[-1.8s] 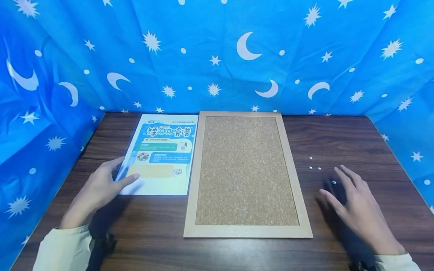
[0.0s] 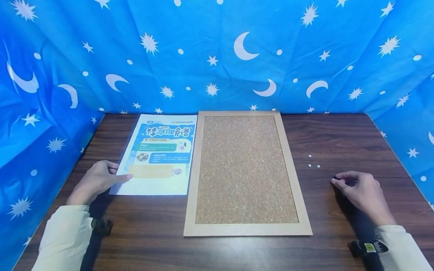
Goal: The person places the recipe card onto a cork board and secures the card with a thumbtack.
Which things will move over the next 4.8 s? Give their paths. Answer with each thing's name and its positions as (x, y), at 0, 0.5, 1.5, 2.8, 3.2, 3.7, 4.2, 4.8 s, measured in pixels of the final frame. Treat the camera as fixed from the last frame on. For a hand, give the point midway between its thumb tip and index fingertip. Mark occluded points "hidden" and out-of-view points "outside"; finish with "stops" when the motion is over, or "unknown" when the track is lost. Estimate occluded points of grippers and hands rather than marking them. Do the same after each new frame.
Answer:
laminated recipe card: (159, 151) (157, 151) (143, 149) (228, 154) (234, 157) (242, 161) (244, 162) (245, 163)
silver thumbtack: (333, 179) (333, 180) (331, 177) (301, 157) (285, 151) (265, 150) (247, 150) (224, 134)
left hand: (117, 172) (108, 167) (98, 169) (178, 166) (188, 171) (197, 177) (199, 182) (205, 180)
right hand: (322, 178) (322, 180) (320, 178) (290, 158) (275, 152) (256, 150) (240, 150) (216, 134)

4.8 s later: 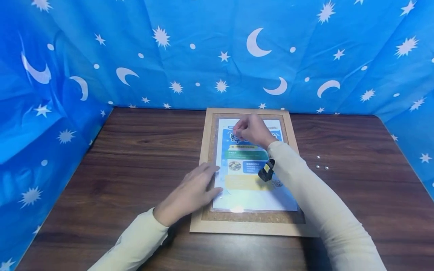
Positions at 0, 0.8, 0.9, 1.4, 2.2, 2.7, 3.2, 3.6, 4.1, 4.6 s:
silver thumbtack: (233, 132) (224, 125) stops
left hand: (212, 177) (224, 186) (225, 187) unknown
right hand: (224, 132) (215, 126) stops

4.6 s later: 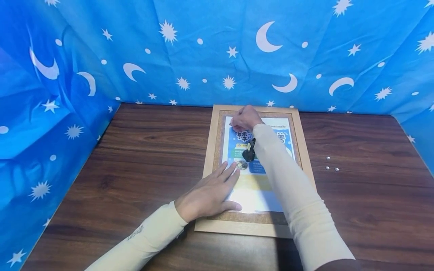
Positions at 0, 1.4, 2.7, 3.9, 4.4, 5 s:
silver thumbtack: (338, 169) (331, 164) (304, 143) (286, 127) (285, 125) (283, 125)
right hand: (223, 124) (320, 161) (294, 143) (275, 126) stops

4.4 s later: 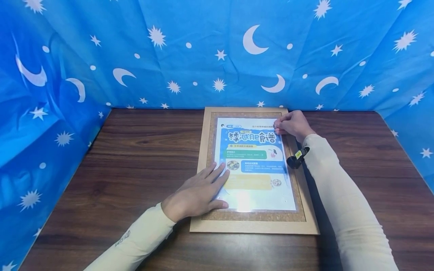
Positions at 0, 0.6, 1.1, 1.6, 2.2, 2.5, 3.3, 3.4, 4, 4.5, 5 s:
silver thumbtack: (317, 154) (317, 154) (317, 154) (317, 154) (317, 154) (317, 154) (317, 154) (317, 154) (315, 154) (309, 149) (283, 145)
right hand: (266, 124) (264, 124) (263, 124) (264, 124) (263, 125) (263, 125) (289, 133) (294, 138) (303, 153) (299, 150) (274, 146)

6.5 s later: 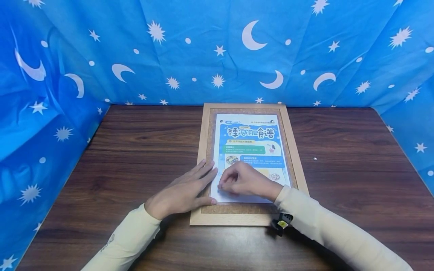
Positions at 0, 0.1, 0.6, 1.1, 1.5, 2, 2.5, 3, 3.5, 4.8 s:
silver thumbtack: (315, 159) (315, 159) (315, 159) (315, 159) (315, 159) (315, 159) (315, 159) (315, 159) (315, 159) (300, 159)
right hand: (211, 188) (210, 188) (212, 190) (214, 190) (214, 190) (212, 189) (217, 186) (263, 163) (304, 158) (290, 160)

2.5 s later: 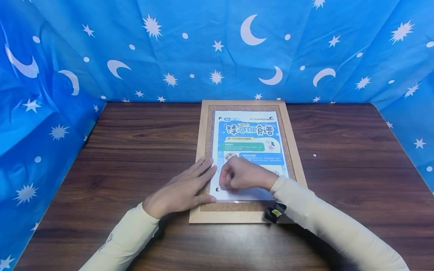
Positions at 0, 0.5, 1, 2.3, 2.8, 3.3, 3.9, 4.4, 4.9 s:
silver thumbtack: (315, 155) (314, 156) (314, 156) (299, 156) (291, 167) (287, 171) (283, 188) stops
right hand: (216, 185) (262, 161) (303, 155) (289, 157) (282, 169) (279, 176) (272, 187) stops

